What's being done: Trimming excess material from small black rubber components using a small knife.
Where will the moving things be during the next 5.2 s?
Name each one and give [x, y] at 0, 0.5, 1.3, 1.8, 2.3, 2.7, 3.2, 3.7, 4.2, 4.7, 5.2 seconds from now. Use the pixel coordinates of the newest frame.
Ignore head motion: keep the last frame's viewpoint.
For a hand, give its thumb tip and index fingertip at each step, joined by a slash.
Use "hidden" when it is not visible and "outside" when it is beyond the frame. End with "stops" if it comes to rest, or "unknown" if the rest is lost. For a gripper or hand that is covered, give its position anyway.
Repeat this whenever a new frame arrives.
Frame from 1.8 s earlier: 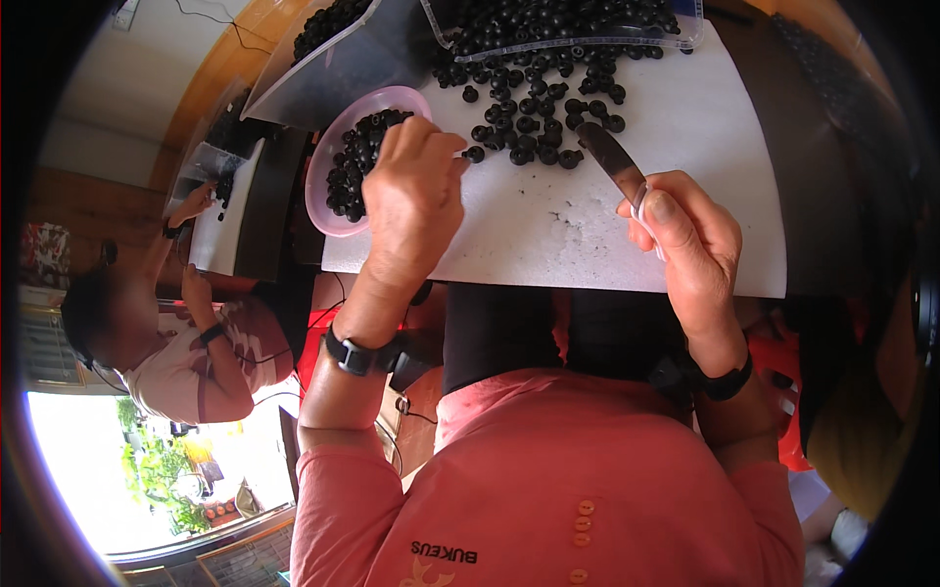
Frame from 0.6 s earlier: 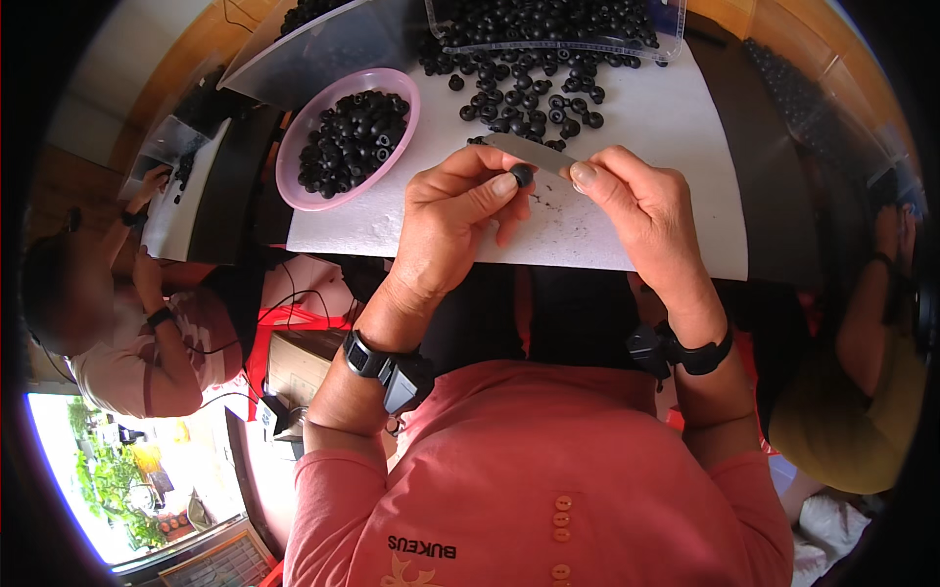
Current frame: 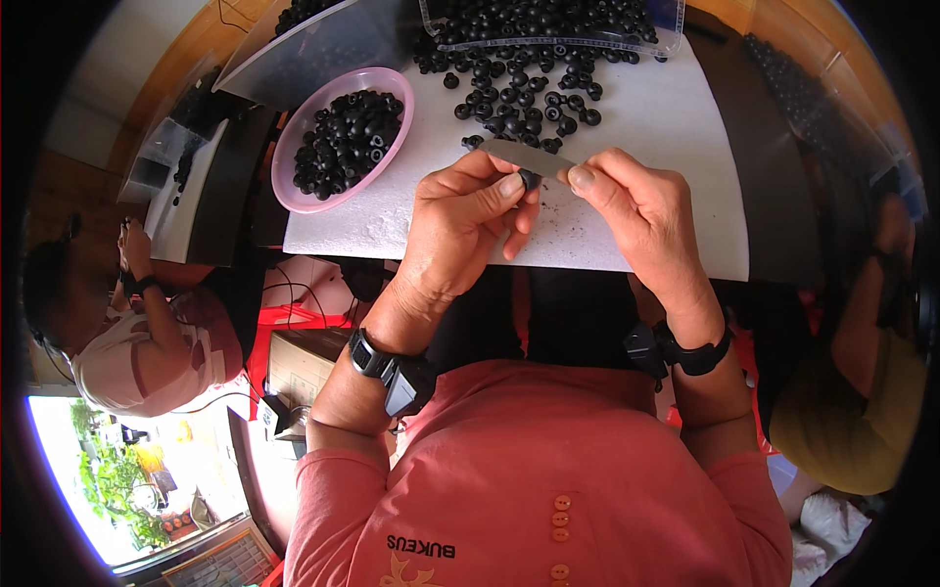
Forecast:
small knife with pink handle: [555, 167] [553, 172] [570, 165] [578, 175] [634, 145] [656, 144] [572, 151] [545, 154] [545, 158] stops
small black rubber component: [529, 178] [529, 182] [521, 175] [506, 169] hidden hidden hidden hidden hidden hidden hidden
small black rubber component: [472, 142] [472, 142] [472, 142] [472, 142] [472, 142] [479, 133] [520, 165] [524, 168] [530, 173] stops
left hand: [514, 173]/[527, 171] [514, 178]/[528, 174] [508, 169]/[525, 166] [485, 164]/[499, 152] [432, 143]/[431, 126] [467, 146]/[474, 126] [510, 172]/[520, 153] [509, 170]/[524, 160] [514, 171]/[529, 164] stops
right hand: [578, 171]/[586, 186] [576, 176]/[586, 190] [592, 172]/[588, 182] [603, 176]/[598, 189] [651, 148]/[621, 174] [668, 153]/[630, 169] [587, 161]/[591, 170] [565, 155]/[588, 186] stops

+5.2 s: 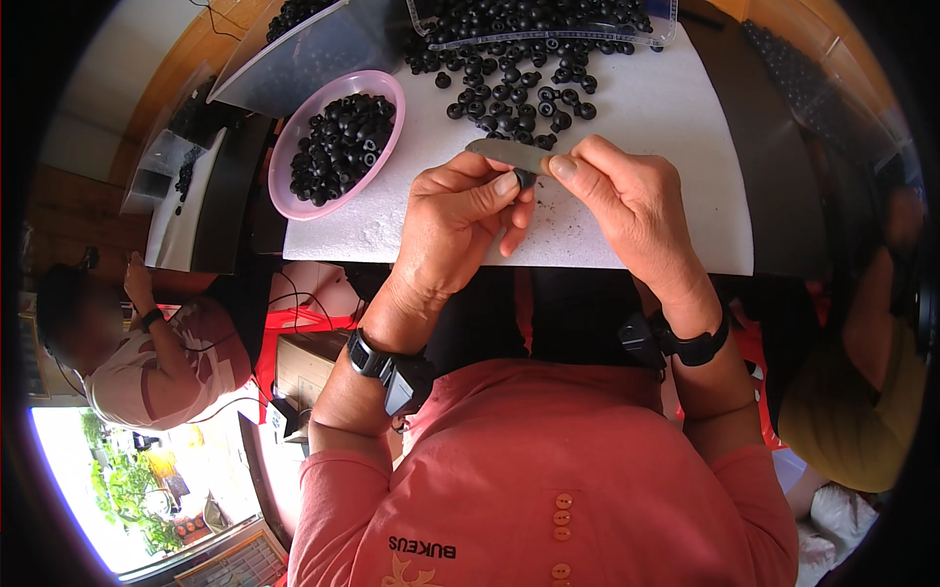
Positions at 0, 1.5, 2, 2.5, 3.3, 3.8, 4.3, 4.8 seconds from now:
small knife with pink handle: [540, 161] [560, 150] [611, 137] [610, 136] [603, 138] [596, 141] [573, 142] [554, 154]
small black rubber component: [526, 178] [504, 171] hidden hidden hidden hidden hidden hidden
small black rubber component: hidden [494, 139] [494, 139] [485, 134] [460, 165] [467, 167] [493, 156] [519, 165]
left hand: [508, 173]/[524, 168] [492, 169]/[512, 156] [328, 139]/[323, 119] [498, 149]/[485, 134] [465, 173]/[456, 160] [465, 186]/[453, 159] [477, 162]/[483, 147] [501, 162]/[517, 153]
right hand: [559, 159]/[580, 185] [573, 168]/[592, 183] [617, 147]/[611, 170] [617, 144]/[609, 169] [604, 150]/[605, 167] [595, 155]/[603, 172] [586, 153]/[591, 170] [573, 160]/[588, 183]

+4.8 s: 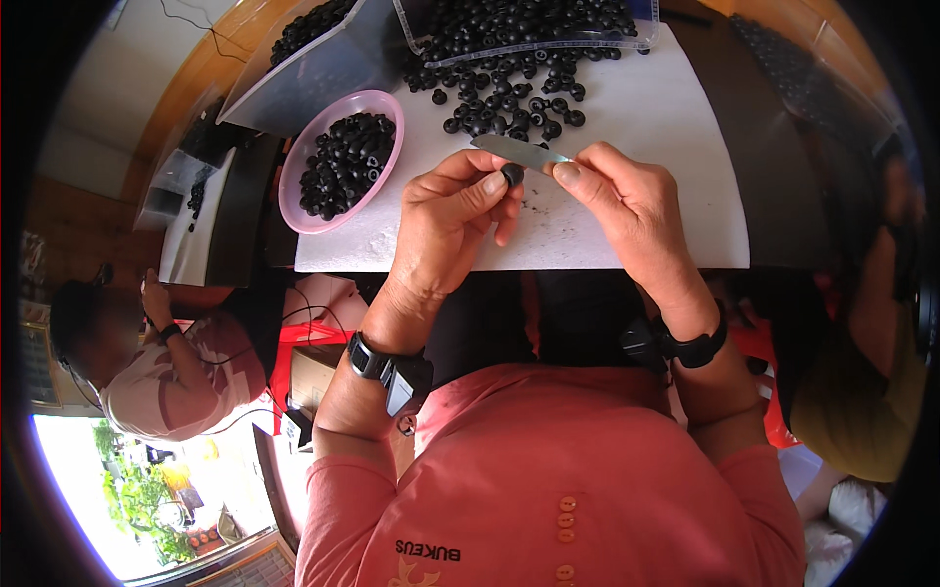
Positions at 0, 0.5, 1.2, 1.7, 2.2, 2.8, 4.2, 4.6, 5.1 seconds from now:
small knife with pink handle: [546, 161] [542, 166] [532, 196] [556, 162] [572, 159] [625, 126] [601, 140] [548, 154] [515, 160]
small black rubber component: [511, 173] [521, 180] [517, 185] [517, 181] [551, 200] hidden hidden hidden hidden
small black rubber component: [536, 152] [536, 152] [536, 152] [536, 152] [536, 152] [536, 152] [514, 152] [503, 171] [500, 175]
left hand: [496, 172]/[512, 162] [506, 177]/[522, 170] [500, 180]/[523, 180] [509, 178]/[525, 167] [538, 198]/[548, 187] [433, 155]/[430, 140] [513, 168]/[517, 147] [494, 174]/[509, 158] [487, 177]/[499, 164]
right hand: [563, 166]/[581, 187] [561, 169]/[582, 191] [547, 195]/[575, 204] [562, 179]/[583, 190] [568, 178]/[591, 186] [608, 150]/[617, 168] [600, 155]/[600, 168] [564, 160]/[580, 181] [530, 157]/[560, 184]

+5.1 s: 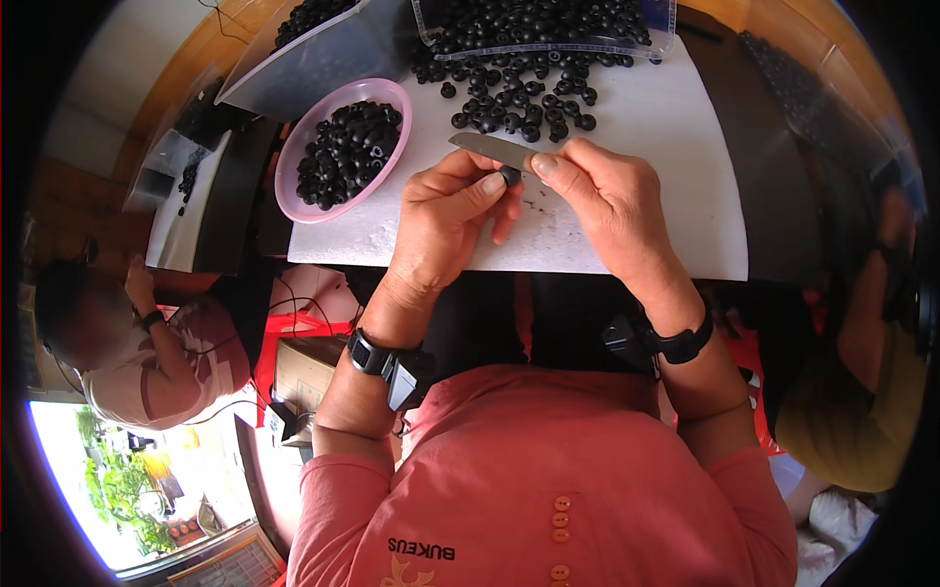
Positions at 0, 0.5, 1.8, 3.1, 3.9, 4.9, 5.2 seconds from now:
small knife with pink handle: [526, 160] [527, 161] [537, 167] [537, 142] [534, 146] [551, 151] [552, 149]
small black rubber component: [510, 175] [513, 176] [514, 171] hidden [520, 161] [490, 152] [495, 155]
left hand: [496, 175]/[509, 163] [500, 176]/[511, 168] [502, 161]/[520, 152] [517, 167]/[534, 156] [504, 156]/[514, 152] [476, 154]/[497, 137] [484, 157]/[503, 140]
right hand: [543, 158]/[569, 188] [542, 159]/[571, 189] [558, 172]/[562, 197] [540, 162]/[558, 172] [538, 167]/[554, 170] [548, 166]/[567, 172] [553, 162]/[568, 175]

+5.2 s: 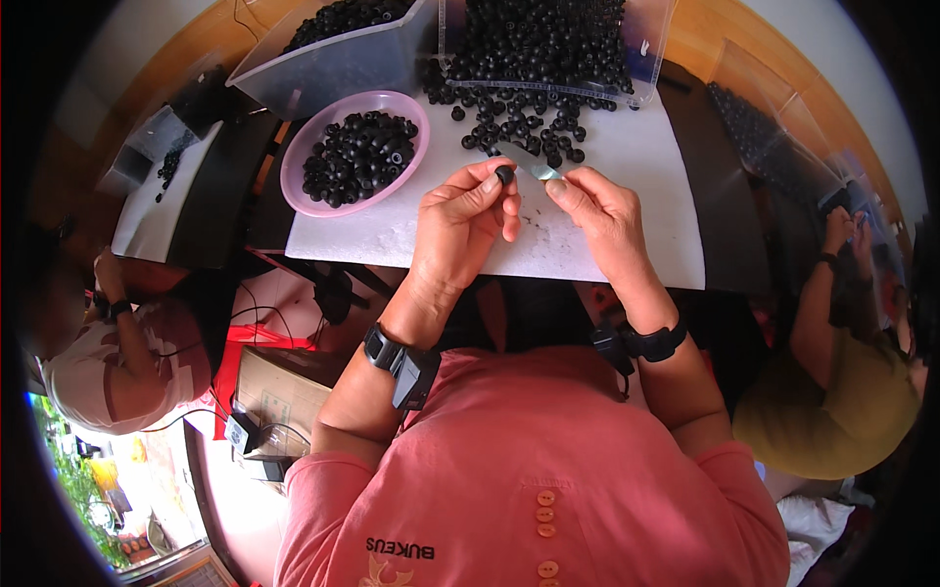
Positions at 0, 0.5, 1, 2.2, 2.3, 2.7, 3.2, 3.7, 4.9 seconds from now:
small knife with pink handle: [549, 175] [563, 183] [533, 180] [534, 177] [535, 177] [535, 179] [536, 180] [535, 185] [638, 185]
small black rubber component: [504, 175] [507, 179] [513, 188] [526, 195] [527, 195] [527, 198] [528, 198] [528, 205] hidden
left hand: [493, 176]/[509, 163] [494, 181]/[508, 170] [498, 189]/[508, 182] [513, 191]/[526, 186] [513, 191]/[527, 187] [514, 192]/[526, 189] [516, 192]/[531, 190] [515, 198]/[530, 194] [501, 191]/[504, 139]
right hand: [552, 185]/[559, 198] [566, 190]/[582, 202] [541, 187]/[553, 198] [551, 180]/[559, 200] [552, 179]/[559, 200] [552, 179]/[558, 201] [552, 180]/[559, 201] [551, 184]/[555, 205] [643, 187]/[633, 200]

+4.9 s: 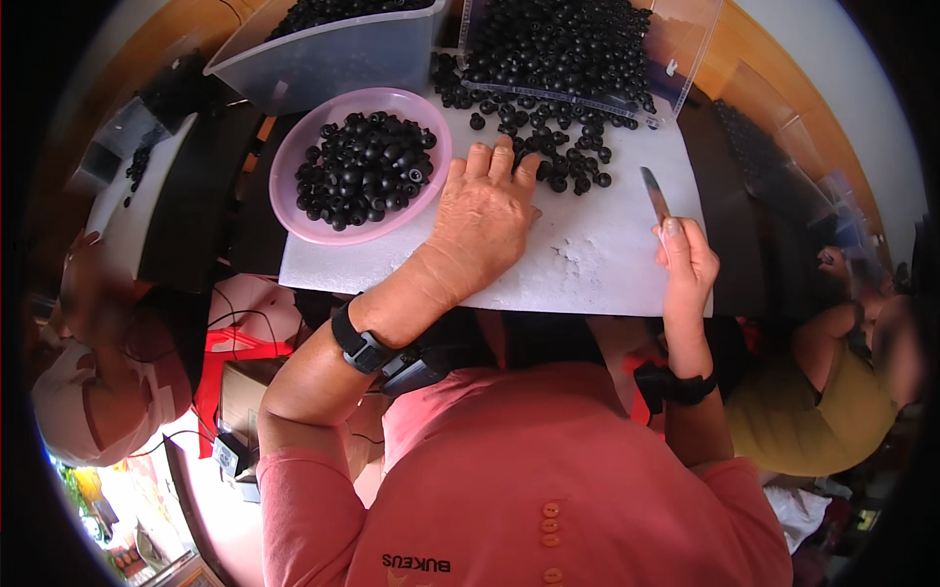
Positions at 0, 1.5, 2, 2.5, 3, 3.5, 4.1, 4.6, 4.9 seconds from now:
small knife with pink handle: [664, 216] [615, 234] [610, 195] [588, 223] [593, 210] [574, 210] stops
small black rubber component: hidden [506, 204] [522, 196] [570, 238] [563, 224] stops
left hand: [525, 211]/[535, 156] [498, 218]/[503, 194] [518, 206]/[517, 193] [557, 218]/[575, 234] [551, 218]/[563, 221] [547, 214]/[557, 216] [551, 221]/[561, 222] [555, 230]/[566, 224] [554, 228]/[566, 221]
right hand: [670, 219]/[656, 229] [628, 230]/[640, 231] [602, 222]/[615, 202] [581, 248]/[596, 220] [591, 236]/[596, 215] [590, 216]/[586, 218] unknown

